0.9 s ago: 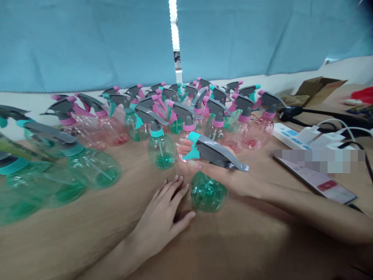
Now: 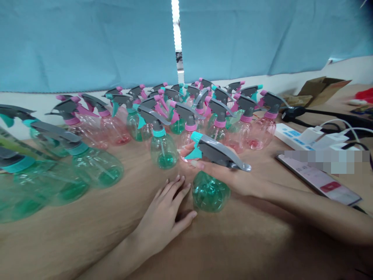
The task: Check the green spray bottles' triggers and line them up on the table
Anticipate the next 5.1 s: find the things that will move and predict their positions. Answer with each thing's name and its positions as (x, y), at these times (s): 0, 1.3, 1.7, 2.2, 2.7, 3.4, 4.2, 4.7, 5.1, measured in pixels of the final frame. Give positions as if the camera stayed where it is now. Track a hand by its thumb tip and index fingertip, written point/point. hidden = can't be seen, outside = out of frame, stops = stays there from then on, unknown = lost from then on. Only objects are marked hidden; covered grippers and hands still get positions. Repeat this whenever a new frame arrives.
green spray bottle with grey and teal trigger: (212, 184) (213, 185) (213, 185) (212, 186) (213, 186) (154, 190) (135, 161) (132, 159) (131, 154)
left hand: (194, 213)/(191, 185) (194, 212)/(192, 185) (194, 213)/(191, 186) (194, 213)/(190, 186) (193, 210)/(191, 184) (144, 232)/(146, 208) (139, 236)/(146, 219) (135, 233)/(144, 218) (131, 229)/(139, 214)
right hand: (193, 165)/(183, 154) (194, 166)/(190, 164) (192, 165)/(188, 161) (191, 168)/(186, 152) (209, 187)/(215, 162) (152, 189)/(156, 167) (129, 154)/(135, 142) (128, 154)/(133, 138) (160, 153)/(162, 145)

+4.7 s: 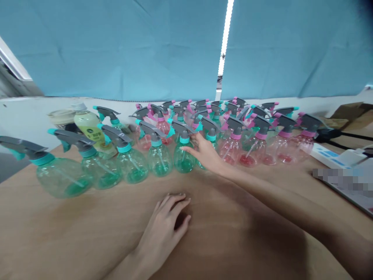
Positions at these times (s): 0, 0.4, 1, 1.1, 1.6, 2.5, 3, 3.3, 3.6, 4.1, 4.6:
green spray bottle with grey and teal trigger: (210, 141) (210, 141) (207, 148) (210, 153) (244, 189) (279, 182) (280, 176) (282, 175) (278, 177) stops
left hand: (185, 214)/(191, 203) (183, 209)/(187, 199) (188, 201)/(191, 196) (195, 199)/(195, 192) (244, 212)/(228, 178) (246, 214)/(233, 178) (237, 210)/(229, 178) (236, 209)/(228, 180) (237, 209)/(228, 180) (236, 207)/(230, 182) (237, 207)/(230, 182)
right hand: (182, 148)/(186, 137) (213, 150)/(212, 144) (201, 149)/(210, 137) (203, 153)/(212, 140) (245, 199)/(246, 176) (258, 162)/(256, 159) (262, 157)/(276, 162) (265, 157)/(274, 163) (260, 161)/(252, 154) (261, 161)/(251, 153) (261, 162)/(249, 154)

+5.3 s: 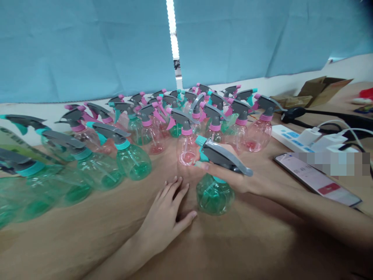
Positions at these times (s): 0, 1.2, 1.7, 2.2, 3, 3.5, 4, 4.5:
right hand: (199, 166)/(208, 168) (197, 170)/(185, 156) (196, 170)/(189, 162) (197, 172)/(196, 164) (201, 170)/(208, 169) (200, 170)/(215, 173) (198, 168)/(193, 162) (197, 169)/(189, 161)

